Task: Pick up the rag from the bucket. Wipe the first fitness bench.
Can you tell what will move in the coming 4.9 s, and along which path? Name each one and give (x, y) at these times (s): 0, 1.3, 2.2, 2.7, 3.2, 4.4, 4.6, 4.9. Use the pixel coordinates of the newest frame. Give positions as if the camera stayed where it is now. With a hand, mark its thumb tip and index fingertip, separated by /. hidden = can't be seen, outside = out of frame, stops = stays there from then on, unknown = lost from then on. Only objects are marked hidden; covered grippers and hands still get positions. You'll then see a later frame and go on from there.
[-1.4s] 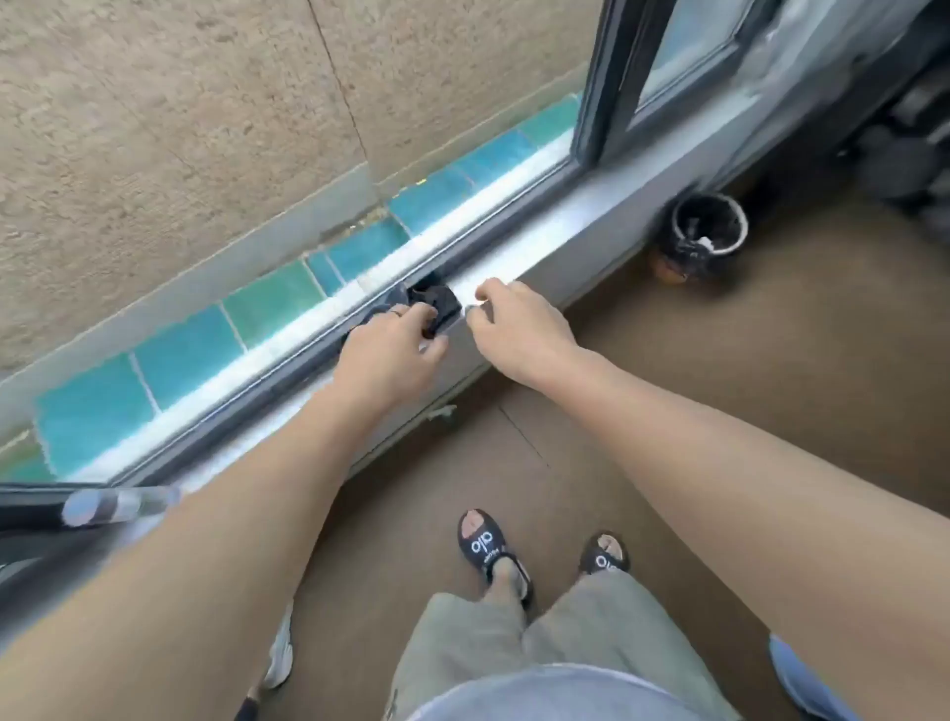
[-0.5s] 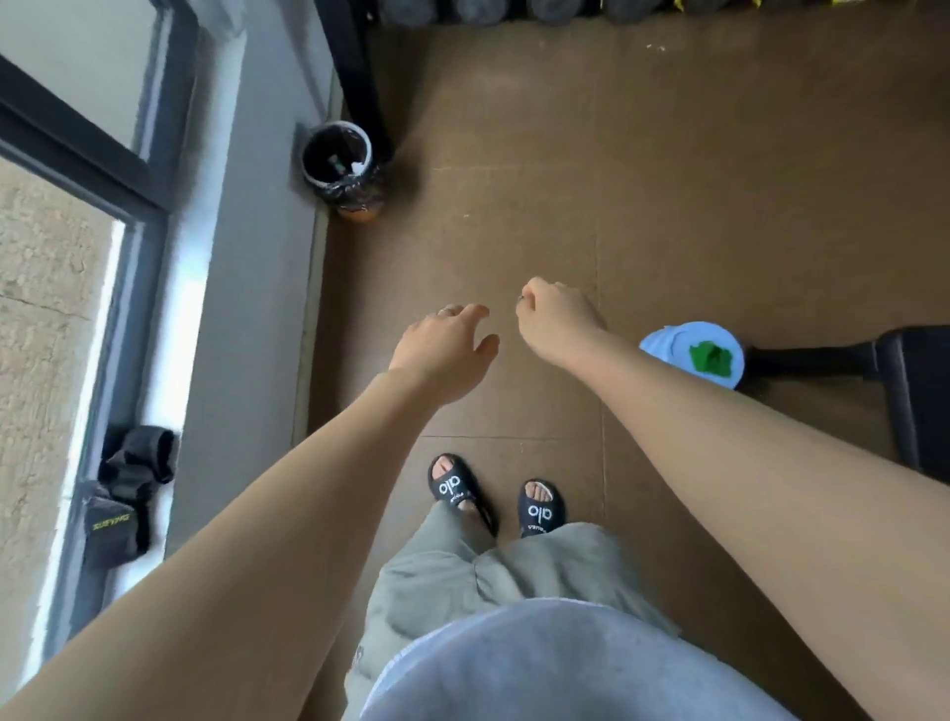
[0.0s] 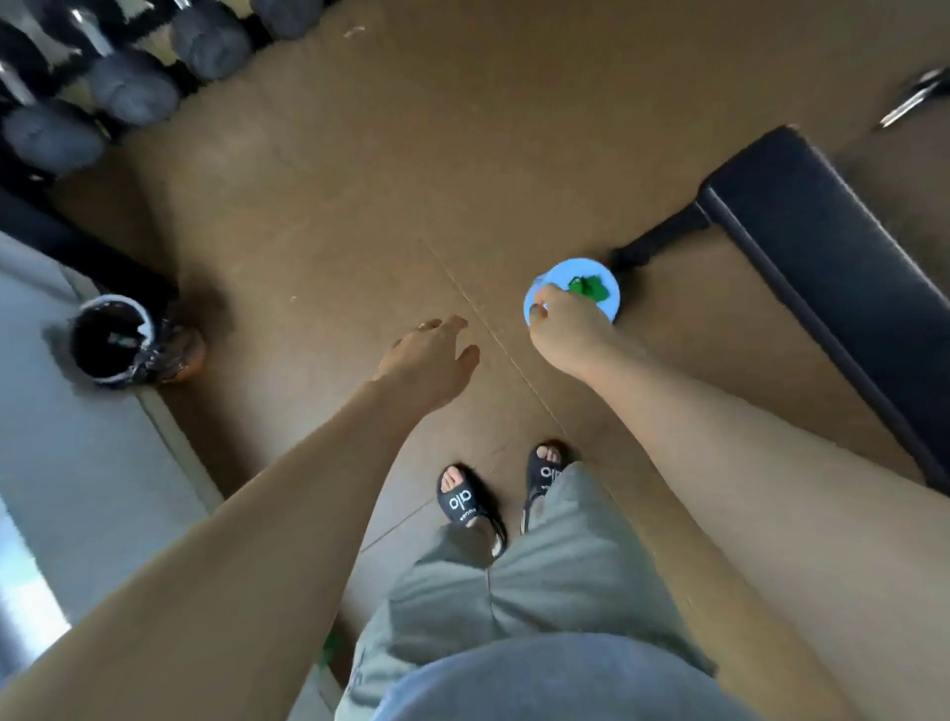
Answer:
green rag: (589, 288) (582, 292) (677, 272) (726, 286) (791, 258) (785, 239) (785, 239) (795, 210)
left hand: (471, 346)/(460, 323) (579, 290)/(572, 280) (676, 263)/(677, 261) (731, 271)/(728, 270) (791, 245)/(796, 230) (801, 249)/(818, 224) (803, 243)/(818, 223) (810, 208)/(825, 187)
right hand: (543, 308)/(539, 311) (592, 293)/(593, 279) (689, 263)/(695, 261) (775, 288)/(793, 279) (787, 297)/(819, 276) (824, 275)/(828, 268) (822, 240)/(834, 228) (822, 241)/(840, 232)

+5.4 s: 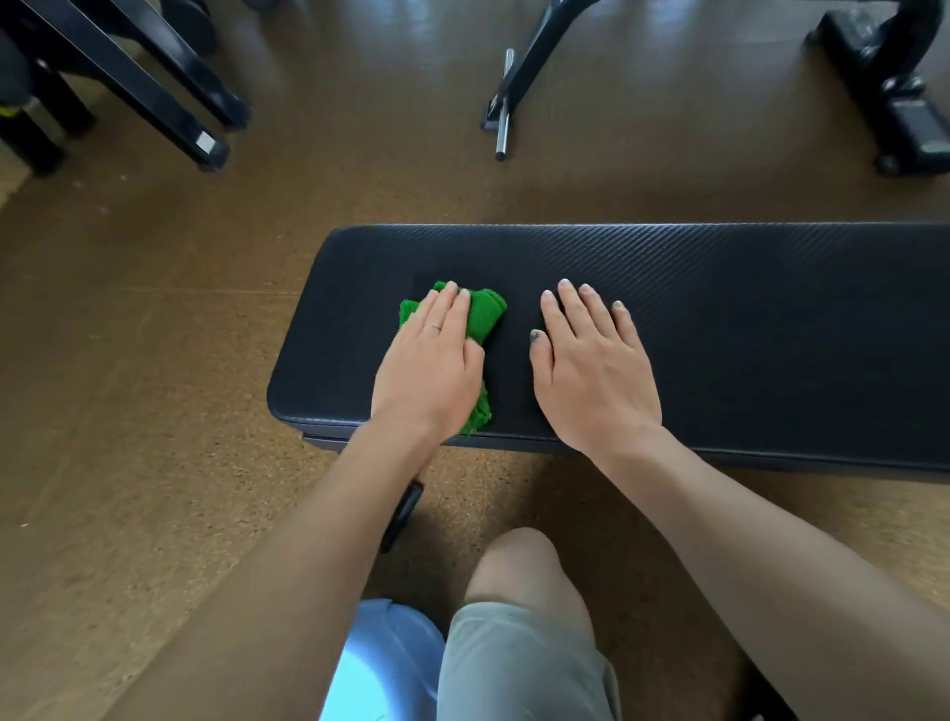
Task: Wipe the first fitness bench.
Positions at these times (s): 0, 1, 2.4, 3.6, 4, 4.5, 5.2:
green rag: (451, 348) (419, 376) (460, 331) (341, 290) (332, 275) (444, 245) (460, 247)
left hand: (467, 325)/(458, 281) (433, 355)/(421, 310) (328, 336)/(289, 321) (318, 342)/(292, 320) stops
right hand: (542, 329)/(553, 288) (540, 331)/(551, 289) (448, 357)/(433, 320) (338, 303)/(306, 278) (313, 275)/(313, 271) (432, 222)/(450, 219) (453, 223)/(475, 227)

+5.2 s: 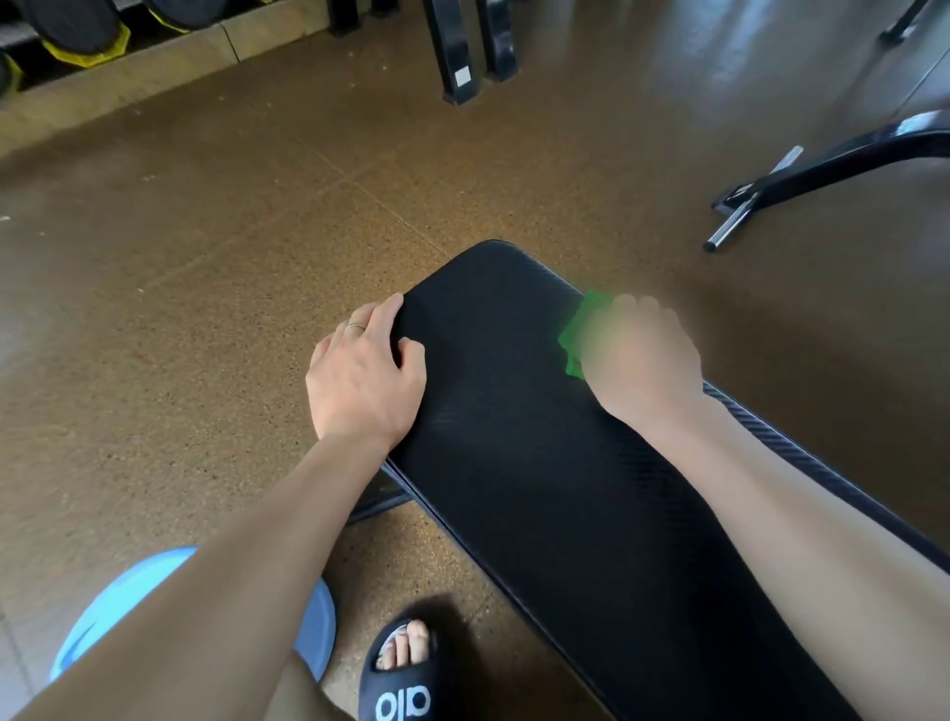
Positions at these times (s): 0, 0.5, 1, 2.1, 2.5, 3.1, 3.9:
green rag: (597, 334) (510, 269) (438, 412) (354, 335) (435, 273) (339, 379) (414, 298)
left hand: (397, 339)/(390, 301) (394, 338)/(392, 300) (315, 342)/(352, 340) (254, 372)/(320, 366) (305, 352)/(363, 357) (254, 355)/(326, 358) (319, 329)/(359, 334)
right hand: (606, 311)/(627, 324) (489, 252)/(516, 253) (423, 461)/(408, 403) (307, 394)/(323, 371) (414, 268)/(433, 272) (357, 470)/(341, 444) (398, 266)/(432, 295)

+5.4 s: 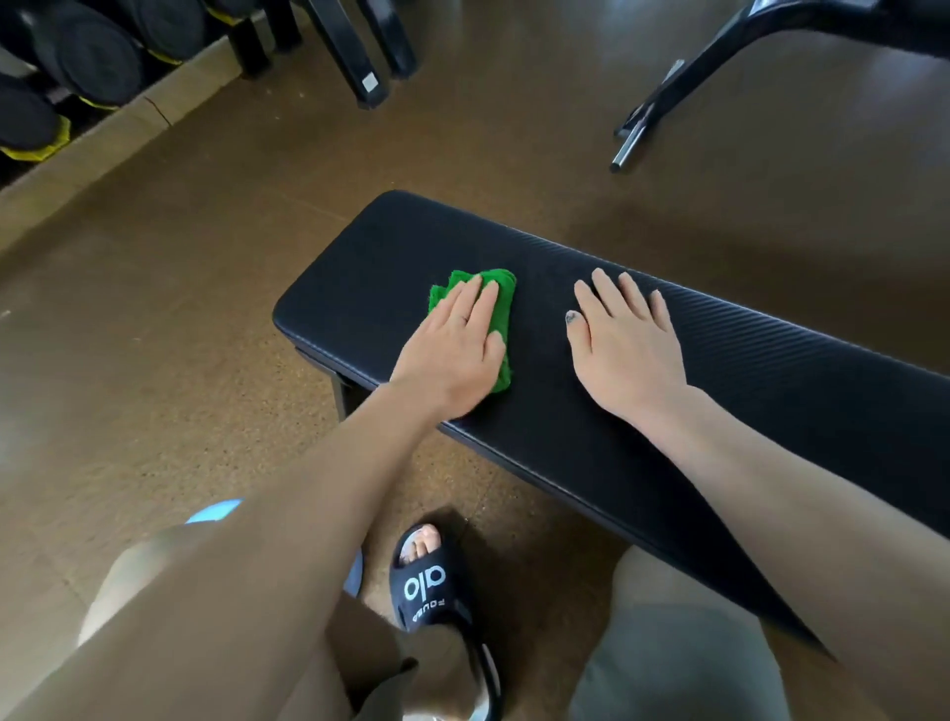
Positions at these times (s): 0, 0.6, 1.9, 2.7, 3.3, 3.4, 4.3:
green rag: (475, 326) (533, 317) (558, 339) (544, 374) (633, 328) (611, 395) (656, 367)
left hand: (494, 325)/(486, 280) (547, 317)/(548, 270) (572, 343)/(592, 297) (559, 387)/(574, 336) (656, 341)/(665, 291) (635, 410)/(655, 352) (679, 377)/(694, 328)
right hand: (578, 311)/(582, 280) (599, 312)/(598, 297) (634, 335)/(640, 327) (633, 380)/(663, 342) (711, 390)/(731, 356) (716, 390)/(734, 358) (737, 410)/(745, 366)

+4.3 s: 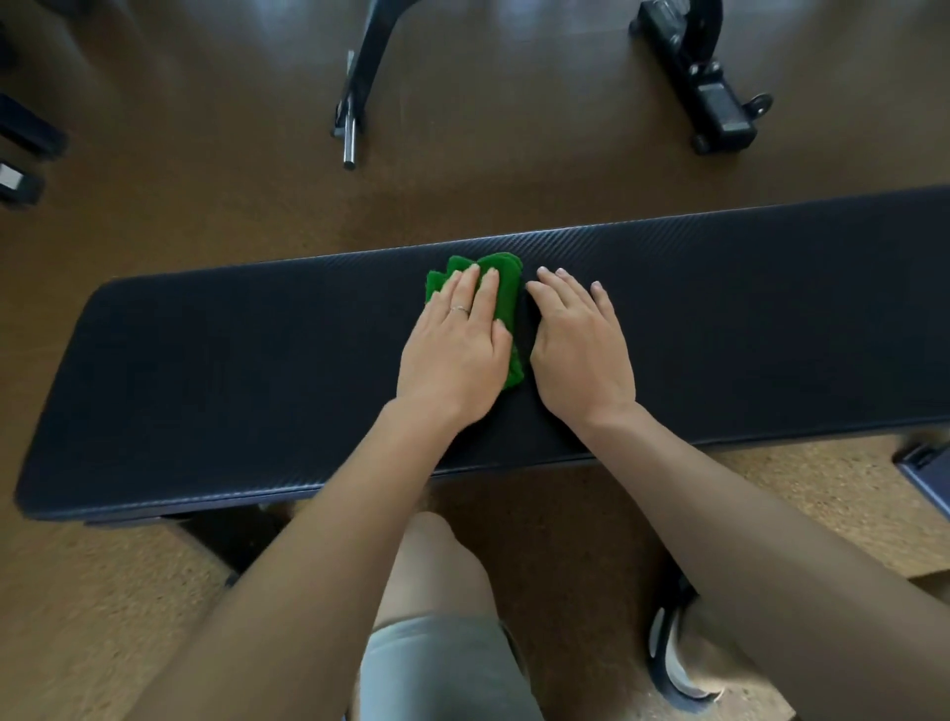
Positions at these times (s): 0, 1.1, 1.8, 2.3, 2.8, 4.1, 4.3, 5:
green rag: (477, 315) (542, 334) (555, 253) (625, 338) (629, 371) (646, 283) (644, 253) (696, 278)
left hand: (497, 313)/(485, 267) (570, 337)/(560, 282) (571, 238)/(557, 206) (644, 325)/(628, 279) (656, 360)/(635, 311) (675, 273)/(652, 231) (673, 235)/(646, 202) (729, 267)/(706, 226)
right hand: (551, 315)/(538, 277) (632, 322)/(630, 291) (690, 274)/(689, 240) (705, 269)/(692, 239) (707, 270)/(694, 243) (769, 253)/(750, 229) (766, 257)/(755, 229) (791, 249)/(768, 243)

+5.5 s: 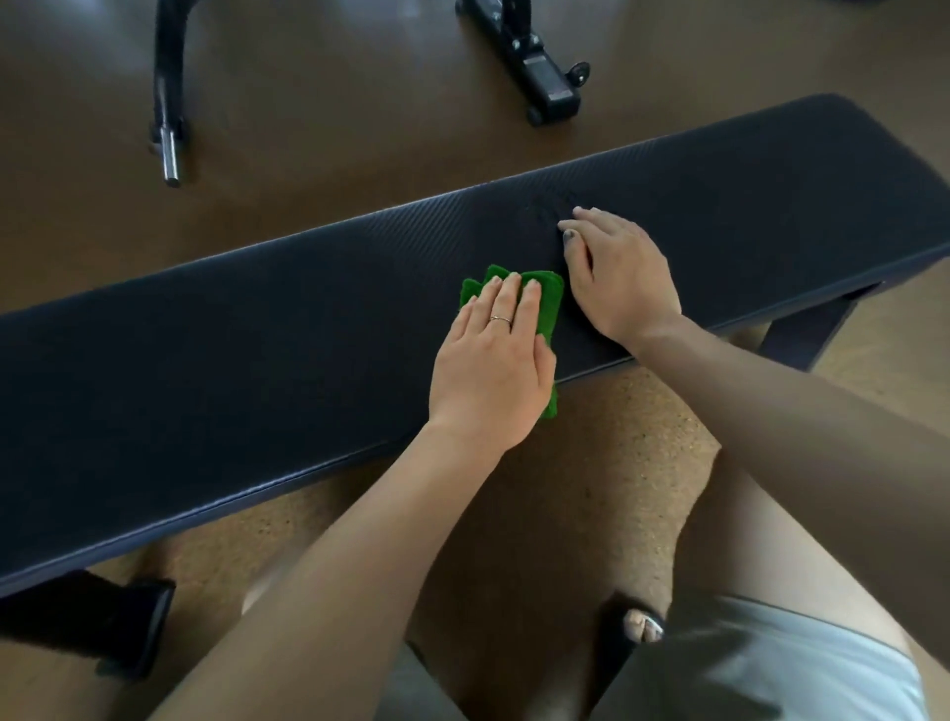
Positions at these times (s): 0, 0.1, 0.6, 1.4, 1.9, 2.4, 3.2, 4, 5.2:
green rag: (512, 336) (513, 321) (515, 220) (557, 233) (546, 200) (471, 211) (607, 277) (688, 262) (730, 242)
left hand: (538, 335)/(526, 283) (539, 316)/(526, 265) (536, 207)/(518, 171) (575, 218)/(545, 185) (552, 146)/(537, 179) (485, 203)/(462, 174) (623, 265)/(603, 227) (724, 257)/(698, 213) (760, 238)/(742, 195)
right hand: (573, 234)/(565, 226) (573, 234)/(567, 222) (602, 195)/(591, 210) (635, 179)/(602, 180) (622, 186)/(600, 182) (624, 184)/(603, 182) (674, 181)/(667, 167) (753, 160)/(731, 163) (828, 184)/(804, 173)

